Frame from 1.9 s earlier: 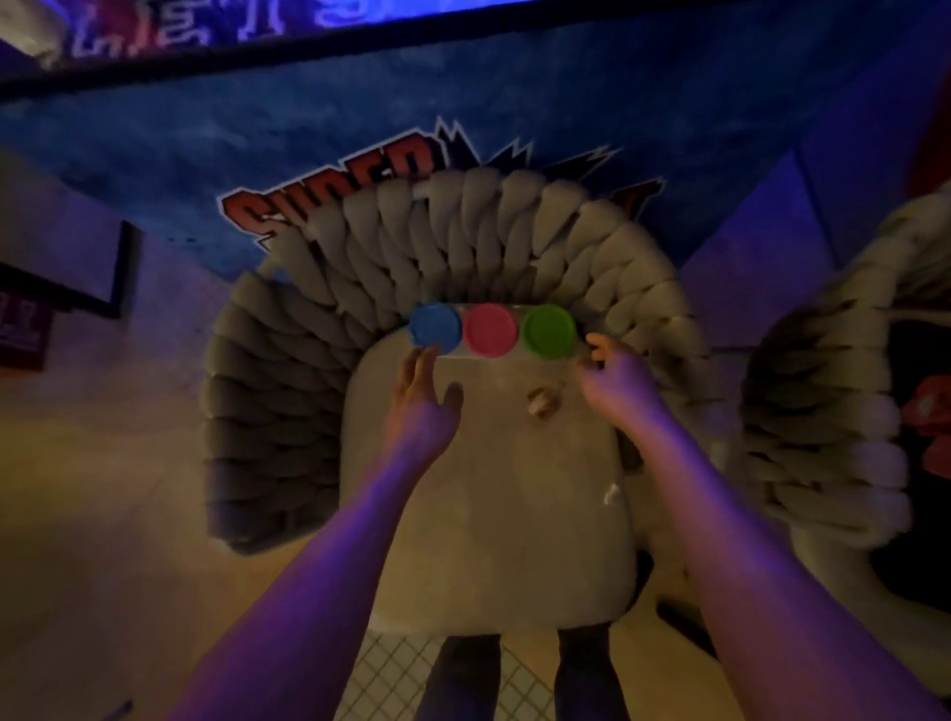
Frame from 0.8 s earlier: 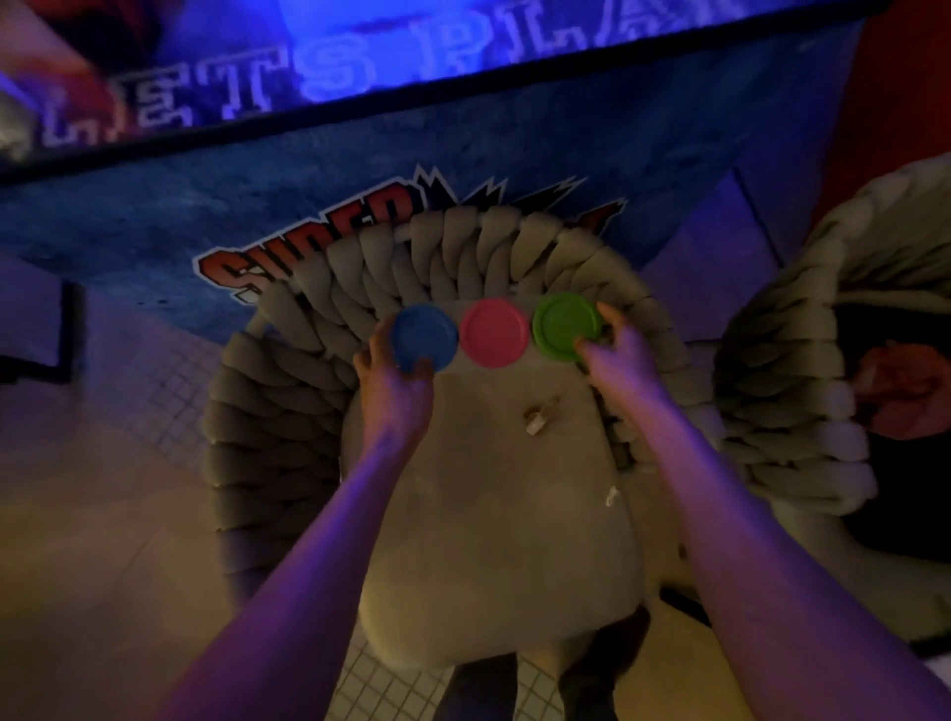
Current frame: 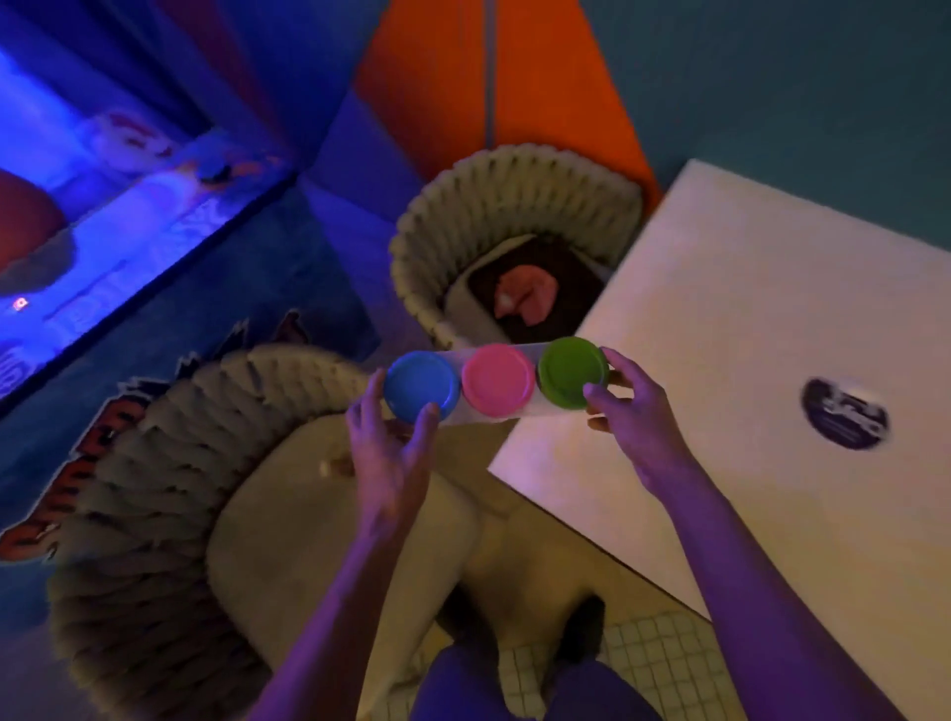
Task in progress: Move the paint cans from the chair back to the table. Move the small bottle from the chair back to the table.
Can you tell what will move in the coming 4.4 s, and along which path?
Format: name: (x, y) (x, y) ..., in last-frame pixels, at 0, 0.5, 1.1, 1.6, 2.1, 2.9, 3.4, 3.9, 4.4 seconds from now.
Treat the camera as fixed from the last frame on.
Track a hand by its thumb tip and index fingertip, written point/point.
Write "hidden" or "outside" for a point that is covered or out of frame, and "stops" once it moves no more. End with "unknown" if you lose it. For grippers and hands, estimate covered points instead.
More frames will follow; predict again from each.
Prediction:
set of three paint cans with blue, pink and green lids: (498, 382) (878, 411) outside outside outside (946, 213) outside stops
left hand: (434, 405)/(384, 370) (774, 400)/(727, 331) outside/(917, 213) outside outside/(937, 133) (898, 215)/(867, 173) (906, 225)/(879, 180) (884, 296)/(870, 242) (744, 389)/(721, 336)
right hand: (588, 387)/(599, 350) outside outside outside outside outside outside (901, 355)/(921, 334) (763, 397)/(766, 360)

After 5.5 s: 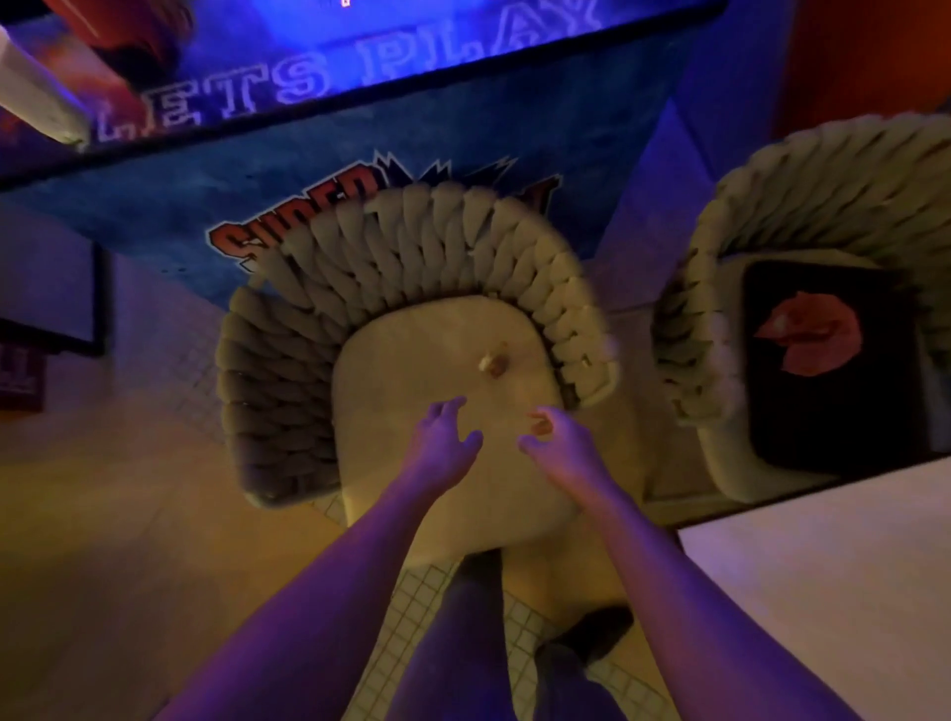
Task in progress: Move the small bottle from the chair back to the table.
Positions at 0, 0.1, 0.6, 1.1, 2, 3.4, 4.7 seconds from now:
small bottle with white spray nozzle: (495, 363) (495, 363) (491, 368) (496, 364) (615, 310) outside outside
left hand: (477, 434)/(459, 400) (470, 417)/(455, 386) (472, 374)/(483, 344) (483, 364)/(487, 350) (595, 325)/(610, 296) outside outside
right hand: (519, 439)/(530, 412) (506, 424)/(517, 401) (489, 381)/(500, 364) (489, 358)/(496, 360) (614, 330)/(618, 303) outside outside

